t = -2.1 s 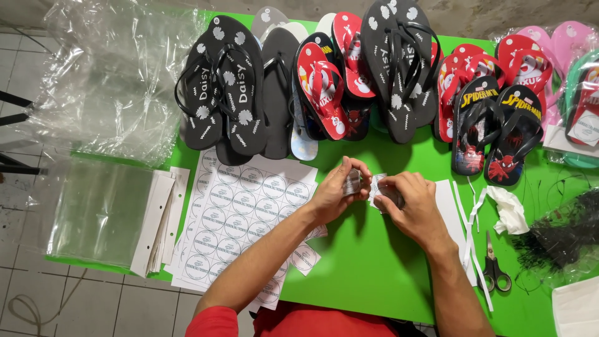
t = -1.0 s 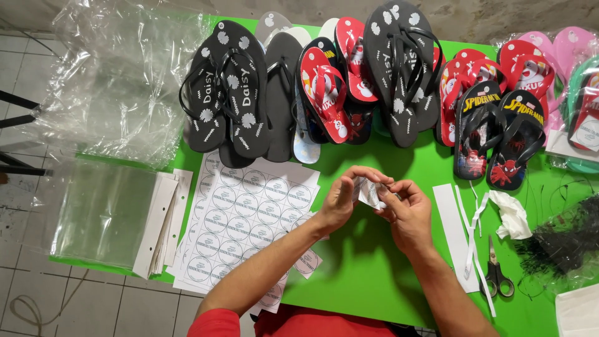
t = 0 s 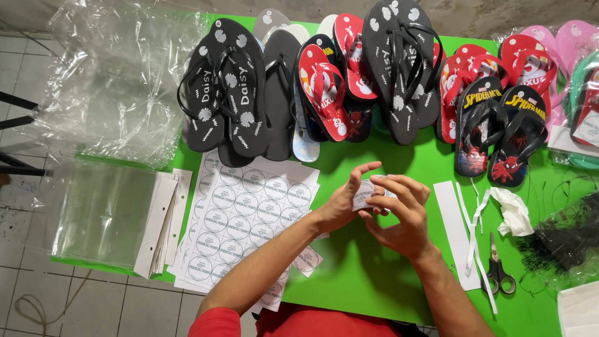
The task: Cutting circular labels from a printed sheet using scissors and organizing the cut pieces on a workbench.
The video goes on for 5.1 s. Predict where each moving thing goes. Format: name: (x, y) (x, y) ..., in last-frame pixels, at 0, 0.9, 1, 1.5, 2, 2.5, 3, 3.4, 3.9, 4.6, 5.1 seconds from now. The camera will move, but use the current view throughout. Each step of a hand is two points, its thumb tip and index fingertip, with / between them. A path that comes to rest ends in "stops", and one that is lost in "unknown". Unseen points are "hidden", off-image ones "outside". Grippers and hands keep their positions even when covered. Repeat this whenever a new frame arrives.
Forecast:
stack of cut paper labels: (365, 195) (347, 183) (347, 183) (348, 183) (355, 185) (366, 197) (366, 195) (362, 191) (356, 191) (357, 191) (361, 195)
square cut paper label: hidden (391, 193) (391, 193) (389, 192) (395, 201) (370, 196) hidden hidden hidden hidden hidden
square cut paper label: hidden hidden hidden hidden (388, 170) (388, 170) (388, 170) (388, 170) (390, 175) (392, 179) (412, 173)
left hand: (352, 172)/(380, 163) (346, 161)/(370, 160) (346, 159)/(371, 160) (345, 160)/(371, 163) (348, 162)/(373, 170) (363, 172)/(387, 185) (358, 174)/(381, 179) (355, 167)/(376, 172) (346, 163)/(376, 179) (346, 163)/(376, 177) (355, 167)/(380, 183)
right hand: (361, 209)/(366, 201) (383, 201)/(391, 184) (383, 201)/(392, 185) (381, 201)/(393, 185) (397, 192)/(401, 185) (377, 197)/(383, 194) (357, 213)/(368, 199) (393, 183)/(395, 180) (388, 182)/(403, 169) (390, 184)/(393, 173) (409, 180)/(431, 164)

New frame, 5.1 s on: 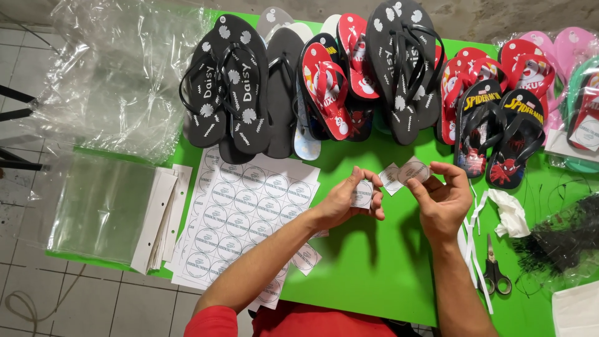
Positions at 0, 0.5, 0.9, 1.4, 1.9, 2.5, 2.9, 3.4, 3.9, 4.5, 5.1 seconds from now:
stack of cut paper labels: (362, 194) (368, 203) (369, 197) (360, 193) (352, 189) (350, 189) (357, 194) (364, 211) (361, 200) (326, 181) (310, 176)
square cut paper label: (413, 172) (371, 197) hidden hidden hidden hidden hidden hidden hidden hidden hidden
square cut paper label: (391, 179) (391, 179) (391, 179) (391, 179) (390, 179) (396, 188) (401, 184) (367, 207) hidden hidden hidden
left hand: (357, 165)/(382, 182) (372, 170)/(395, 189) (369, 178)/(387, 182) (365, 175)/(381, 170) (355, 183)/(372, 176) (352, 162)/(374, 176) (356, 164)/(379, 179) (370, 178)/(388, 199) (361, 175)/(385, 185) (304, 152)/(351, 171) (289, 156)/(330, 165)
right hand: (410, 179)/(433, 164) (375, 204)/(378, 181) (365, 206)/(383, 179) (387, 191)/(391, 181) (383, 193)/(398, 166) (386, 199)/(390, 182) (398, 187)/(407, 175) (369, 206)/(380, 185) (356, 215)/(366, 205) (344, 217)/(347, 210) (314, 248)/(316, 216)

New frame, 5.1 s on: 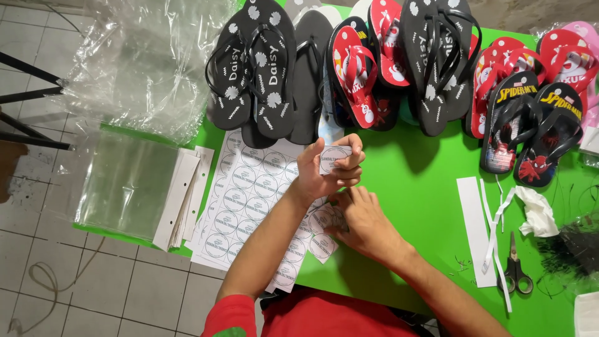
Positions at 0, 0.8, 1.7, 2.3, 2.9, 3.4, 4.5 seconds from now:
stack of cut paper labels: (335, 160) (341, 162) (354, 167) (368, 174) (370, 170) (372, 169) (382, 184)
small bunch of cut paper labels: (328, 217) (342, 233) (375, 208) (417, 175) (409, 174) (418, 178) (387, 181)
left hand: (316, 138)/(356, 150) (327, 145)/(364, 151) (363, 154)/(380, 151) (383, 164)/(391, 162) (392, 182)/(394, 170) (359, 143)/(395, 159) (377, 159)/(406, 169)
right hand: (331, 234)/(335, 202) (350, 242)/(353, 222) (374, 220)/(371, 208) (418, 173)/(429, 156) (413, 175)/(425, 161) (426, 179)/(423, 162) (370, 200)/(384, 179)

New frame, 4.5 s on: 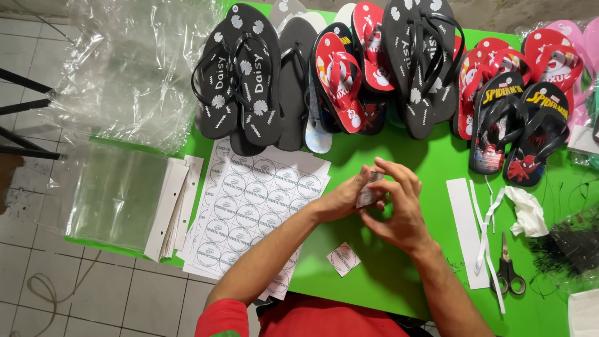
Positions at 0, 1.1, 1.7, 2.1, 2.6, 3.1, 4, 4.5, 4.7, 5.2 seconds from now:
stack of cut paper labels: (370, 190) (349, 172) (349, 174) (352, 178) (361, 185) (346, 175) (364, 182) (350, 173) (351, 173) (359, 178)
square cut paper label: (343, 259) (343, 259) (343, 259) (343, 259) (343, 259) (343, 259) (343, 259) (342, 259) (345, 259) (381, 202)
square cut paper label: hidden (364, 196) (369, 203) (386, 201) hidden hidden hidden hidden hidden hidden
square cut paper label: hidden hidden (370, 209) (370, 209) (370, 209) (373, 210) (372, 184) hidden hidden hidden
left hand: (364, 165)/(394, 174) (347, 149)/(362, 158) (345, 150)/(363, 158) (359, 156)/(371, 164) (375, 168)/(387, 157) (349, 155)/(365, 160) (373, 173)/(391, 163) (346, 152)/(368, 149) (346, 152)/(366, 148) (361, 159)/(378, 164)
right hand: (359, 206)/(371, 186) (365, 203)/(363, 187) (365, 215)/(366, 194) (379, 201)/(380, 198) (403, 180)/(404, 174) (359, 221)/(362, 191) (377, 189)/(393, 190) (342, 278)/(335, 250) (343, 268)/(346, 250) (389, 198)/(386, 186)

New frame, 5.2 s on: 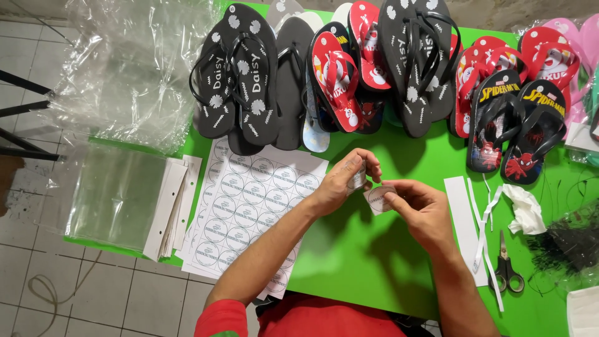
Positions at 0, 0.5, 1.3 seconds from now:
stack of cut paper labels: (357, 176) (363, 181) (366, 197)
square cut paper label: (379, 199) (385, 185) hidden
left hand: (358, 157)/(375, 162) (356, 162)/(382, 167) (364, 169)/(392, 170)
right hand: (386, 196)/(383, 184) (395, 184)/(413, 183) (358, 209)/(368, 202)

